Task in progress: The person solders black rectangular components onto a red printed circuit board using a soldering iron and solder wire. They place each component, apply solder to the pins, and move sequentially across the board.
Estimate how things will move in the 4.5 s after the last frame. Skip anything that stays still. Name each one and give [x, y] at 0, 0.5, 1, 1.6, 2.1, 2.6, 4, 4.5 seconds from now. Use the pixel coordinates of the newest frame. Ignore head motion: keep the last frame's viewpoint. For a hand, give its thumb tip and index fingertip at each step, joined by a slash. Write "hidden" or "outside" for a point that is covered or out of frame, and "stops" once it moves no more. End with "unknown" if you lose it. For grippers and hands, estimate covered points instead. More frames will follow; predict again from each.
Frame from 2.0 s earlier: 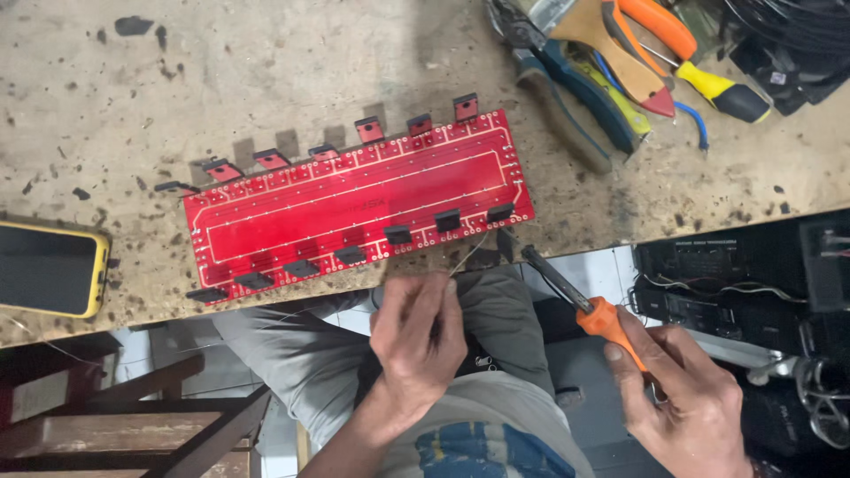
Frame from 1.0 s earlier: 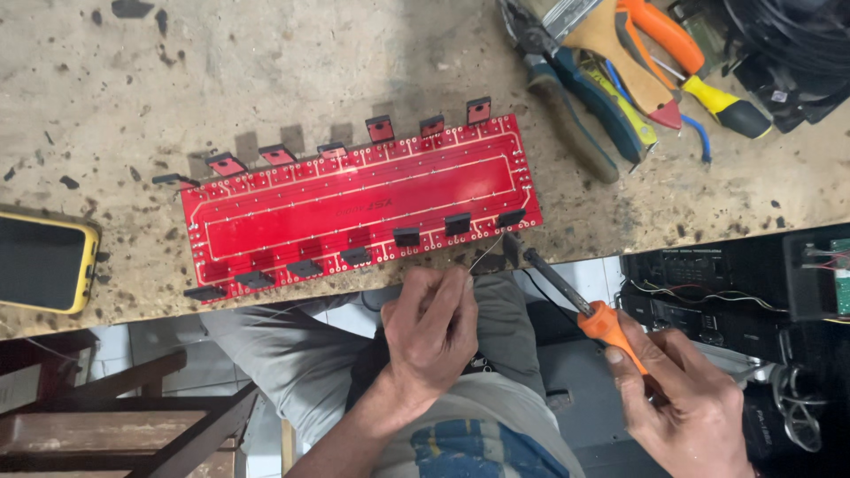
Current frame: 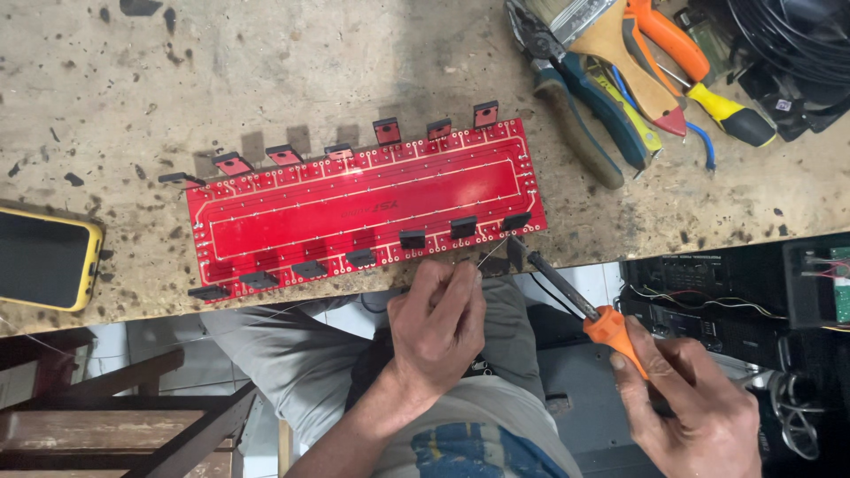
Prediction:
left hand: [462, 268]/[473, 274] [465, 267]/[477, 270] [466, 270]/[478, 270] [474, 273]/[475, 275] [476, 270]/[480, 276] [473, 267]/[478, 272] [476, 262]/[485, 267] [479, 263]/[486, 266]

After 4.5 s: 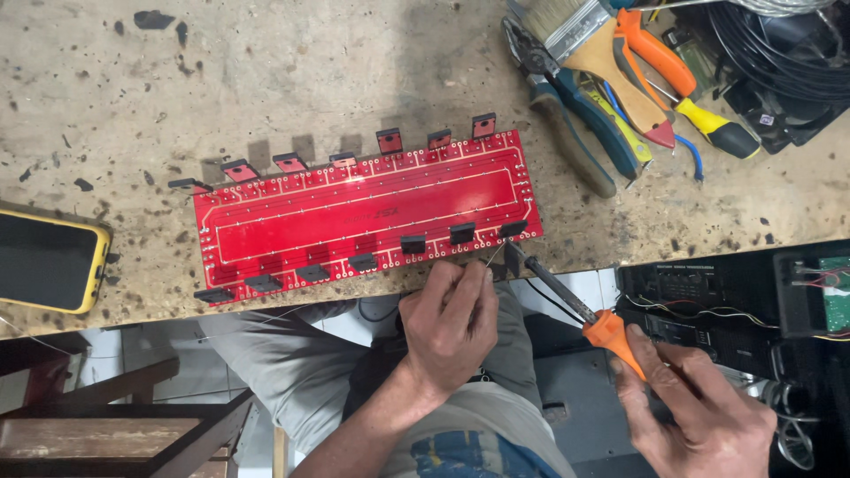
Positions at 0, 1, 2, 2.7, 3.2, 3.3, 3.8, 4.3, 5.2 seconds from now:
orange-handled soldering iron: [603, 329] [596, 329] [627, 193] [584, 180] [585, 180] [584, 179] [586, 178] [596, 182] [581, 345]
thin solder wire: [487, 266] [434, 303] [441, 227] [437, 243] [439, 240] [438, 240] [435, 238] [432, 240] [424, 320]
left hand: [478, 267]/[485, 270] [425, 308]/[430, 299] [458, 249]/[457, 210] [452, 250]/[469, 233] [453, 247]/[467, 233] [451, 245]/[467, 231] [451, 246]/[462, 230] [450, 242]/[463, 226] [413, 325]/[412, 304]
right hand: [620, 360]/[629, 334] [602, 358]/[609, 342] [556, 232]/[565, 208] [536, 229]/[547, 214] [533, 226]/[545, 212] [533, 227]/[543, 211] [536, 226]/[548, 213] [546, 225]/[558, 209] [596, 383]/[606, 342]

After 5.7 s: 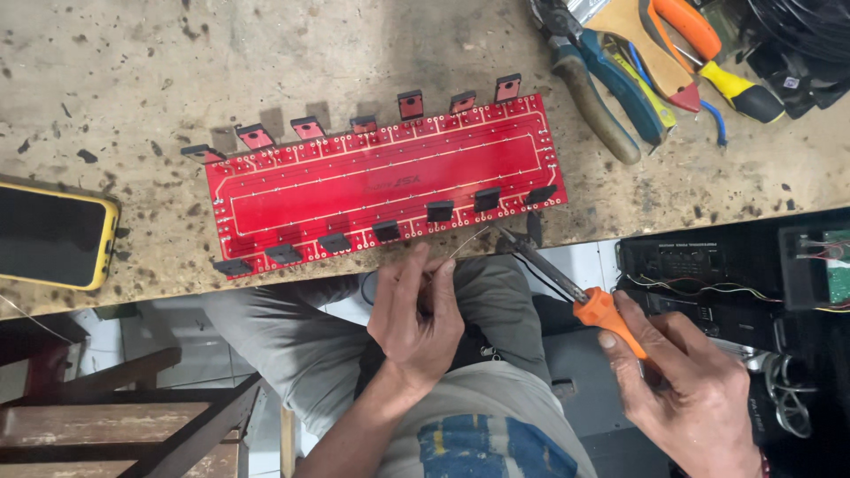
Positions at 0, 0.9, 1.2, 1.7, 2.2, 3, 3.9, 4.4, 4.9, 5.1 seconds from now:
thin solder wire: [449, 259] [447, 254] [451, 250] [451, 247] [450, 246] [453, 246] [462, 240] [466, 234] stops
left hand: [445, 264]/[423, 250] [443, 257]/[422, 243] [447, 256]/[424, 241] [446, 250]/[425, 240] [449, 248]/[426, 238] [453, 250]/[432, 237] [462, 243]/[442, 232] [464, 238]/[447, 227] stops
right hand: [609, 343]/[620, 303] [605, 337]/[616, 298] [604, 337]/[615, 298] [599, 337]/[608, 296] stops

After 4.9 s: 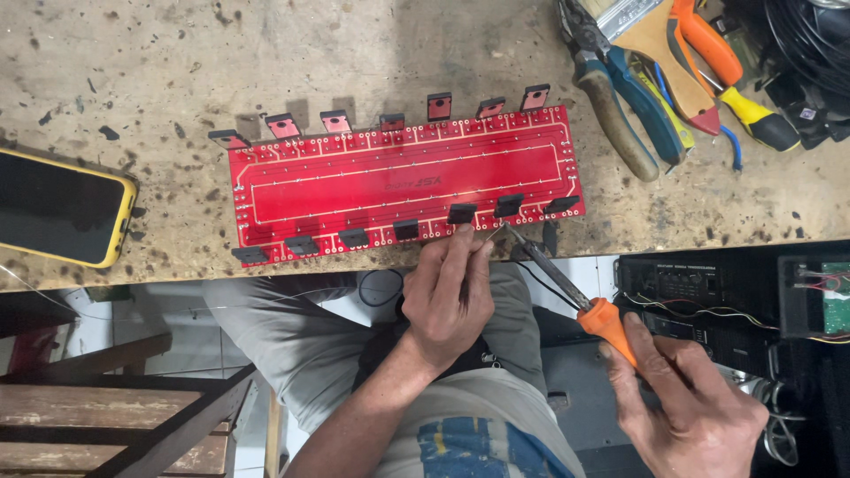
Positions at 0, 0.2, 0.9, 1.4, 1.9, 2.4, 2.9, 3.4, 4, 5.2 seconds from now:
orange-handled soldering iron: [599, 317] [598, 317] [598, 317] [598, 317] [621, 327] [651, 330] [648, 349] [677, 259] [649, 166] [641, 170]
thin solder wire: [489, 239] [490, 239] [493, 234] [494, 234] [484, 248] [505, 342] [536, 362] [430, 253] [461, 224] [496, 216]
left hand: [486, 244]/[469, 231] [487, 244]/[470, 229] [490, 236]/[475, 225] [491, 236]/[477, 225] [482, 250]/[465, 237] [536, 346]/[528, 324] [553, 365]/[550, 350] [454, 242]/[430, 191] [482, 226]/[482, 175] [500, 222]/[518, 187]
right hand: [610, 344]/[628, 318] [608, 344]/[628, 318] [610, 345]/[626, 317] [609, 345]/[628, 319] [631, 360]/[655, 330] [582, 359]/[578, 332] [565, 366]/[575, 356] [588, 284]/[592, 264] [569, 200]/[581, 177] [572, 198]/[582, 180]

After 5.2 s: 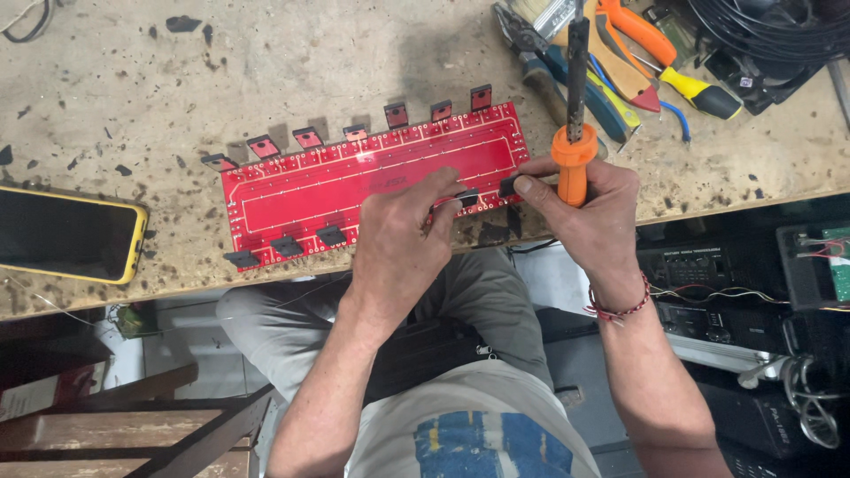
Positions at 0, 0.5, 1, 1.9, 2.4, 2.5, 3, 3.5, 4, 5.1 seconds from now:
orange-handled soldering iron: [574, 146] [574, 147] [575, 146] [570, 307] [554, 278] [563, 275] [579, 271] [565, 288] [561, 299] [520, 295]
thin solder wire: [448, 200] [448, 203] [448, 202] [443, 199] [402, 210] [403, 212] [404, 226] [400, 216] [372, 265] [402, 255]
left hand: [453, 206]/[462, 172] [454, 206]/[465, 177] [453, 208]/[464, 178] [457, 200]/[451, 164] [420, 204]/[417, 171] [417, 210]/[419, 181] [413, 217]/[413, 198] [415, 213]/[412, 192] [362, 283]/[378, 257] [399, 262]/[394, 252]
right hand: [518, 179]/[525, 162] [518, 179]/[524, 161] [521, 180]/[522, 157] [588, 340]/[592, 306] [564, 309]/[571, 278] [572, 303]/[576, 294] [586, 302]/[594, 272] [573, 317]/[580, 293] [572, 330]/[577, 299] [538, 325]/[537, 291]

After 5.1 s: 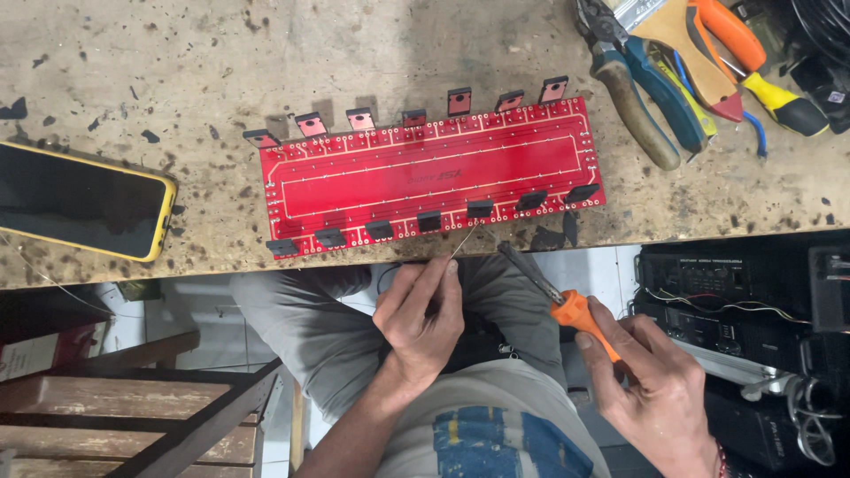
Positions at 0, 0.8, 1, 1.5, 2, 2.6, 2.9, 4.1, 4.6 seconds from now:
thin solder wire: [453, 256] [453, 255] [453, 254] [456, 251] [458, 246] [459, 242] [460, 242] [459, 210] [463, 217]
left hand: [448, 264]/[446, 253] [448, 259]/[448, 252] [448, 258]/[447, 253] [451, 255]/[450, 252] [451, 247]/[455, 244] [455, 246]/[454, 241] [454, 246]/[456, 243] [476, 217]/[479, 187] [472, 217]/[482, 207]
right hand: [588, 341]/[592, 306] [589, 340]/[592, 307] [587, 341]/[594, 309] [590, 342]/[596, 310] [587, 350]/[594, 317] stops

